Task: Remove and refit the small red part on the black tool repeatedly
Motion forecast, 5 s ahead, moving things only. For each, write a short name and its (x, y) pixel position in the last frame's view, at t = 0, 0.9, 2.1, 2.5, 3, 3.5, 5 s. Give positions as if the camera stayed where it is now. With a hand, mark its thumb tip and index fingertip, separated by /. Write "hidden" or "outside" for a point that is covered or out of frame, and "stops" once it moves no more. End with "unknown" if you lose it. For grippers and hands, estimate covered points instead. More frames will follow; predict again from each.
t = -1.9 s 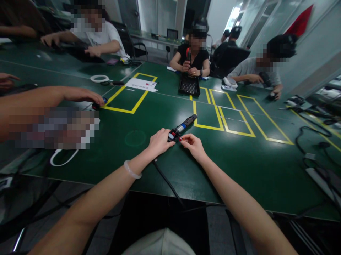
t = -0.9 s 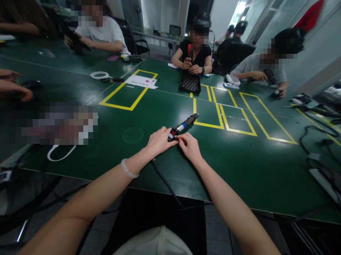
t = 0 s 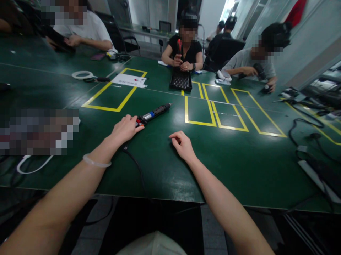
black corded electric screwdriver: (149, 116) (115, 105) (114, 105) (114, 106) (131, 112) (150, 119) (161, 124)
small red switch part: (141, 124) (109, 114) (111, 114) (110, 114) (127, 121) (145, 128) (153, 132)
left hand: (144, 127)/(138, 121) (112, 117)/(108, 111) (115, 117)/(99, 106) (113, 119)/(102, 115) (127, 126)/(121, 119) (143, 133)/(139, 124) (156, 134)/(155, 134)

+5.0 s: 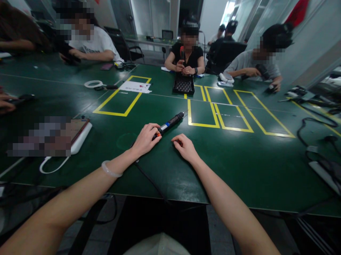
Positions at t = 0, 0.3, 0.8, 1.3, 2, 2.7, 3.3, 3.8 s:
black corded electric screwdriver: (165, 127) (165, 127) (168, 127) (166, 127) (166, 127) (167, 129) (174, 132) (174, 132)
small red switch part: (158, 135) (158, 134) (163, 132) (172, 143) (172, 143) (173, 141) (171, 145) (170, 143)
left hand: (161, 136)/(159, 136) (161, 136)/(160, 136) (165, 134)/(167, 133) (172, 139)/(175, 132) (167, 141)/(166, 134) (163, 144)/(158, 135) (168, 148)/(164, 139) (171, 147)/(165, 137)
right hand: (175, 142)/(172, 142) (175, 142)/(172, 142) (175, 142)/(172, 142) (170, 148)/(170, 142) (173, 143)/(174, 141) stops

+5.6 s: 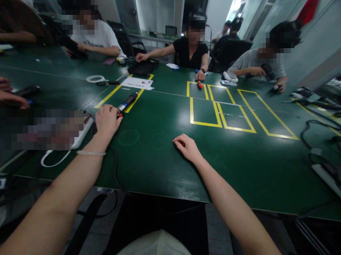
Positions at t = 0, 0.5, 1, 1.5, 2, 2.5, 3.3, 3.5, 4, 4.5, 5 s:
black corded electric screwdriver: (123, 107) (123, 107) (124, 107) (124, 107) (124, 107) (124, 107) (141, 113) (155, 116) (179, 131) stops
small red switch part: (120, 115) (119, 111) (163, 133) (172, 140) stops
left hand: (123, 117)/(118, 113) (120, 112)/(116, 110) (165, 127)/(166, 125) (173, 138)/(172, 140) (173, 145)/(172, 141) (143, 119)/(138, 113) (141, 126)/(133, 121) (152, 131)/(145, 125) (169, 146)/(167, 135) (170, 146)/(168, 135) (174, 145)/(168, 135)

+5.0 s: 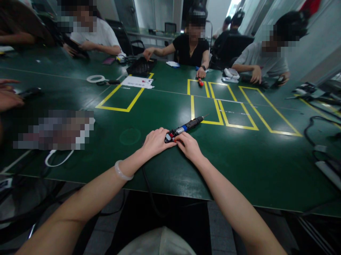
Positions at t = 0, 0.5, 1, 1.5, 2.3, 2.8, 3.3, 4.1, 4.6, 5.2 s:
black corded electric screwdriver: (181, 130) (177, 127) (142, 112) (119, 106) (120, 103) (120, 104) (120, 104) (120, 104) (122, 105) (142, 110)
small red switch part: (175, 140) (169, 135) (138, 120) (116, 114) (117, 109) (169, 132) (173, 141) stops
left hand: (175, 143)/(169, 134) (168, 138)/(165, 127) (140, 123)/(132, 118) (120, 116)/(108, 112) (119, 111)/(117, 109) (171, 130)/(170, 130) (175, 138)/(173, 139) (156, 123)/(154, 118) (125, 117)/(113, 118) (141, 124)/(133, 120)

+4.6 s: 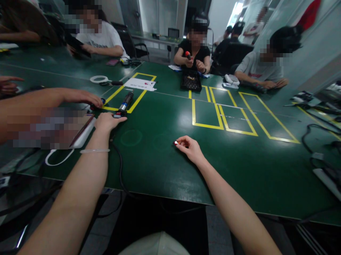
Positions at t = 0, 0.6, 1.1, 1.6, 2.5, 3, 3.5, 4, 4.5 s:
black corded electric screwdriver: (125, 106) (144, 112) (179, 129) (184, 132) (184, 132) (172, 124) (133, 108) (122, 106) (120, 105)
small red switch part: (175, 143) (174, 143) (178, 142) (177, 143) (177, 142) (163, 132) (128, 116) (119, 115) (116, 111)
left hand: (127, 118)/(115, 118) (143, 126)/(135, 121) (169, 143)/(167, 132) (173, 146)/(172, 136) (177, 144)/(172, 136) (164, 135)/(159, 127) (132, 118)/(120, 117) (123, 116)/(115, 110) (118, 111)/(114, 110)
right hand: (176, 145)/(177, 142) (175, 146)/(177, 142) (177, 144)/(178, 142) (176, 146)/(177, 145) (179, 143)/(176, 142) (183, 141)/(179, 140) (182, 143)/(179, 143) stops

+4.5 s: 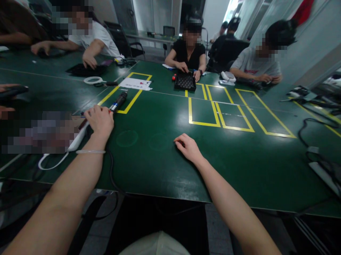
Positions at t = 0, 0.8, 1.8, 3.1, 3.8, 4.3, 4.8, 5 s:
black corded electric screwdriver: (115, 106) (118, 107) (118, 107) (118, 106) (139, 111) (170, 127) (177, 132) (177, 132)
small red switch part: (110, 112) (171, 135) (174, 139) (173, 141) (173, 140) (174, 141) (172, 142) (171, 142)
left hand: (113, 113)/(108, 112) (171, 133)/(169, 132) (174, 140)/(175, 139) (124, 117)/(108, 114) (140, 124)/(132, 120) (163, 141)/(161, 131) (168, 146)/(167, 136) (168, 146)/(167, 136)

